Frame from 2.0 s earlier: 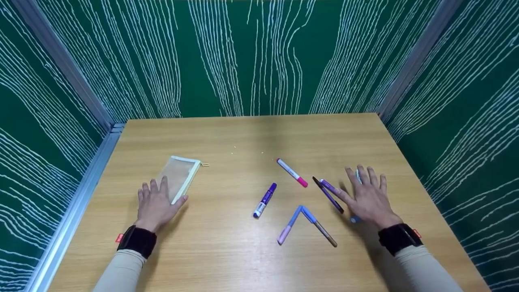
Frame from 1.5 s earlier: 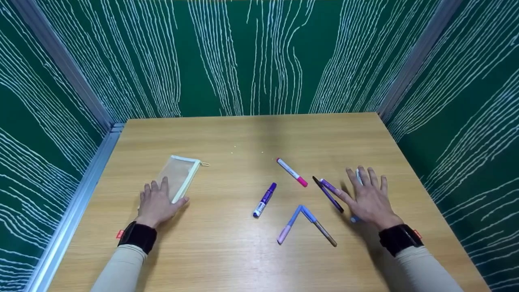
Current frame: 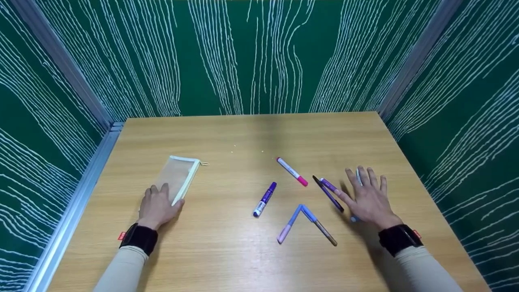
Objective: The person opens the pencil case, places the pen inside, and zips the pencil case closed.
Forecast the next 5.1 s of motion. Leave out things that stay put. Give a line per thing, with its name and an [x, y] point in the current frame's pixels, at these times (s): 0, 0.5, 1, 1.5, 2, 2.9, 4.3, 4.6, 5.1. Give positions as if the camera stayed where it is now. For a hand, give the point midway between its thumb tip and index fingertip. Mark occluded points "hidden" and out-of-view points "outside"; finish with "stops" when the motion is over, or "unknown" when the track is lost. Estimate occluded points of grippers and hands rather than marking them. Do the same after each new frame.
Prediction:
translucent mesh pencil case: [174, 181] [181, 184] [190, 189] [201, 194] [208, 200] [217, 204] [223, 206] stops
left hand: [185, 191] [190, 194] [201, 200] [214, 207] [222, 212] [233, 219] stops

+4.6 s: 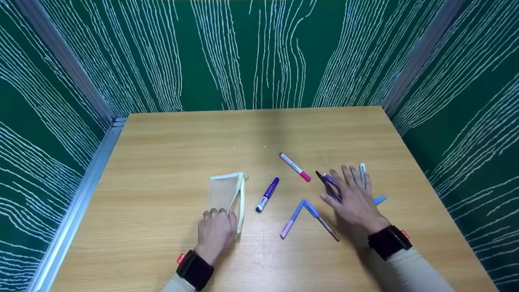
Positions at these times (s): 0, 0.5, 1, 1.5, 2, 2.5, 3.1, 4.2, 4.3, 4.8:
purple marker with white label: [268, 195] [268, 195] [268, 195] [268, 195] [268, 195] [267, 194] [269, 193] [255, 200] [253, 201] [242, 205]
right hand: [337, 182] [322, 184] [308, 191] [295, 197] [286, 196] [279, 194] [281, 194] [267, 201] [265, 202] [254, 206]

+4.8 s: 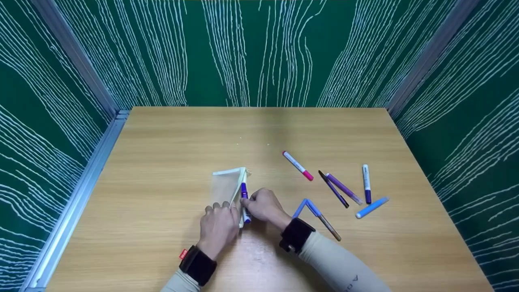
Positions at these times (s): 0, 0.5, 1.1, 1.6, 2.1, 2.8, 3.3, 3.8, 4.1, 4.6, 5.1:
purple marker with white label: [245, 202] [239, 203] [232, 198] stops
blue pen with pink cap: [296, 214] [296, 214] [296, 214] [296, 214] [296, 214] [296, 214] [295, 218] [297, 217] [296, 215] [289, 209] [283, 205]
right hand: [256, 204] [247, 204] [250, 208] [250, 208] [276, 197] [305, 203] [303, 210] [302, 211] [300, 209] [298, 207] [293, 206]

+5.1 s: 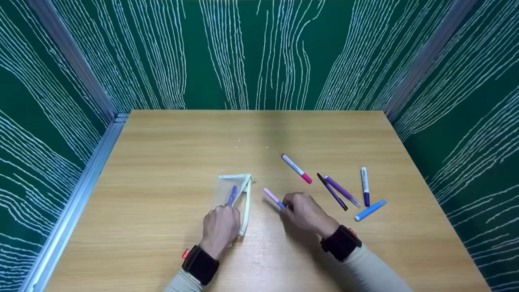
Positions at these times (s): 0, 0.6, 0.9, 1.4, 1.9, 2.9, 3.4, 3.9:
blue pen with pink cap: [281, 205] [269, 207] [262, 207] [256, 204] [244, 207] hidden hidden hidden
right hand: [292, 208] [279, 207] [273, 208] [266, 204] [255, 206] [249, 206] stops

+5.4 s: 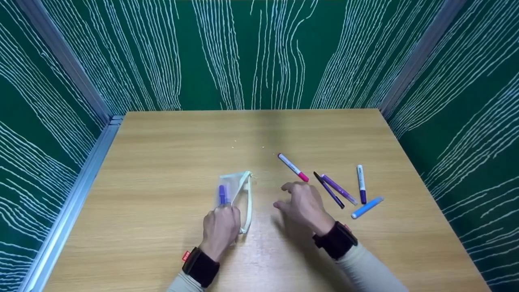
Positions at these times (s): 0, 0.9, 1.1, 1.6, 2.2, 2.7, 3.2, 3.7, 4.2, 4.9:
brown pen with blue cap: [318, 220] [318, 220] [318, 220] [315, 217] [311, 216] [306, 214] [297, 209] [285, 206] [271, 202] [255, 202]
right hand: [289, 194] [325, 205] [328, 211] [332, 216] [328, 218] [320, 214] [305, 208] [294, 203] [281, 200] [264, 200]

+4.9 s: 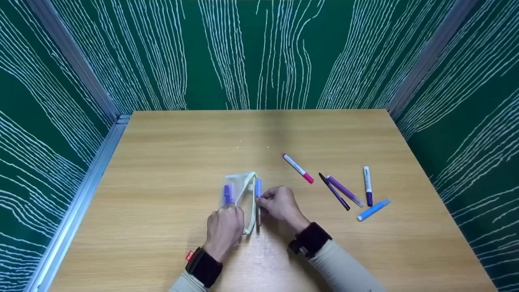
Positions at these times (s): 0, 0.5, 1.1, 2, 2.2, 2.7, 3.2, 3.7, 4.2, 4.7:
brown pen with blue cap: [258, 203] [246, 206] hidden hidden hidden hidden hidden hidden hidden hidden
right hand: [268, 200] [255, 202] [251, 205] [252, 205] [252, 205] [253, 203] [266, 190] [285, 185] [300, 175] [306, 171]

